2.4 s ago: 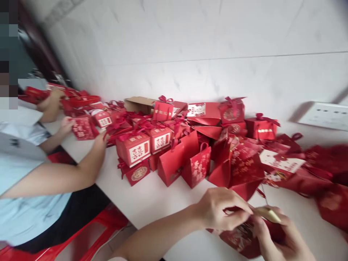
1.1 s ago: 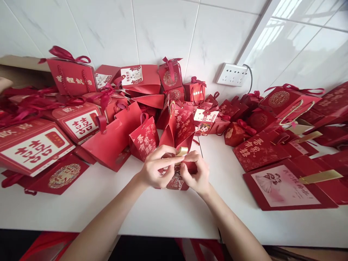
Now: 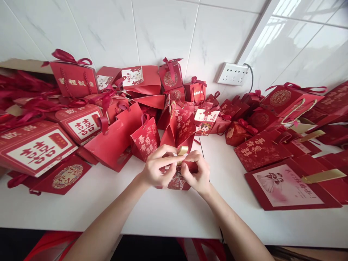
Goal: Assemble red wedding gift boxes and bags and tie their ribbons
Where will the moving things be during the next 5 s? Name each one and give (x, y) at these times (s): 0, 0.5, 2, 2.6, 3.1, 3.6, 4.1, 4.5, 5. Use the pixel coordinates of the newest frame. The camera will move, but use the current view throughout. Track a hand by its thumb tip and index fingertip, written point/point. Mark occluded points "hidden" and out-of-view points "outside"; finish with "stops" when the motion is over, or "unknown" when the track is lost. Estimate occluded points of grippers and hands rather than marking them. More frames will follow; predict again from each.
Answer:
red gift box with couple picture and gold loop: (178, 177) (178, 178) (176, 177) (182, 204) (155, 225) (153, 225) (159, 223) (167, 222) outside
right hand: (183, 162)/(185, 165) (182, 162)/(184, 165) (191, 170)/(192, 160) (202, 207)/(200, 189) (203, 202)/(182, 180) (205, 206)/(183, 189) (199, 171)/(194, 187) (220, 205)/(203, 183) (244, 234)/(218, 194)

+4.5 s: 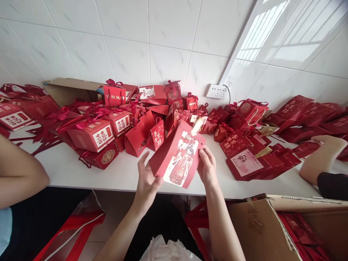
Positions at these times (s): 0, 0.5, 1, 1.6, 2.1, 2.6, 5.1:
red gift box with couple picture and gold loop: (178, 156) (190, 172) (185, 168) (185, 168) (189, 187) (224, 203) hidden
left hand: (160, 174)/(152, 153) (178, 200)/(162, 161) (160, 157)/(174, 163) (164, 164)/(169, 153) unknown
right hand: (199, 148)/(194, 147) (207, 154)/(200, 149) (202, 151)/(195, 155) (198, 154)/(190, 155) (217, 170)/(211, 170) (254, 218)/(249, 200) unknown

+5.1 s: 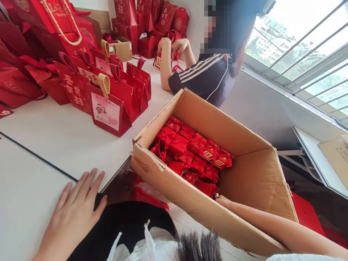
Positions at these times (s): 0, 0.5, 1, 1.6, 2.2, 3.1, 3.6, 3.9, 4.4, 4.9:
left hand: (103, 196)/(103, 171) (93, 200)/(102, 176) (110, 210)/(103, 184) outside/(59, 243) outside unknown

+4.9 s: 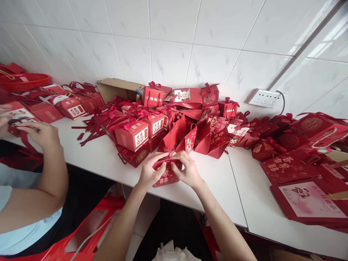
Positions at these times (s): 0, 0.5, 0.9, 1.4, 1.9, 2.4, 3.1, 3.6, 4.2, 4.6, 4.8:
left hand: (164, 161)/(168, 154) (164, 162)/(168, 154) (164, 161)/(169, 154) (164, 161)/(168, 154) (165, 162)/(169, 155) (165, 161)/(169, 155) (165, 160)/(165, 160) (165, 160)/(166, 156) (165, 160)/(164, 164) stops

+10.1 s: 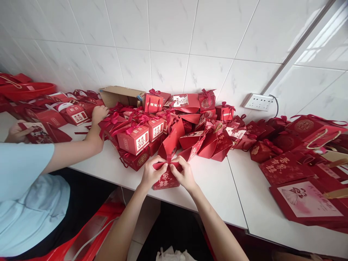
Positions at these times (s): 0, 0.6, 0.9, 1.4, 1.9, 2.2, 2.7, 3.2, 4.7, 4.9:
red gift box with gold characters and red loop: (166, 176) (166, 177) (165, 177) (166, 177) (166, 177) (166, 177) (166, 177) (165, 177) (168, 173) (177, 170)
left hand: (166, 163)/(166, 167) (167, 163)/(166, 166) (167, 163)/(165, 167) (167, 163)/(167, 165) (167, 163)/(167, 166) (167, 162)/(167, 166) (167, 163)/(167, 166) (167, 163)/(166, 167) (164, 182)/(156, 162) (168, 183)/(163, 165)
right hand: (172, 164)/(171, 167) (171, 163)/(171, 168) (171, 163)/(172, 168) (172, 164)/(172, 167) (171, 164)/(172, 168) (172, 164)/(172, 168) (172, 163)/(172, 168) (171, 163)/(172, 168) (178, 165)/(176, 164) (196, 163)/(194, 163)

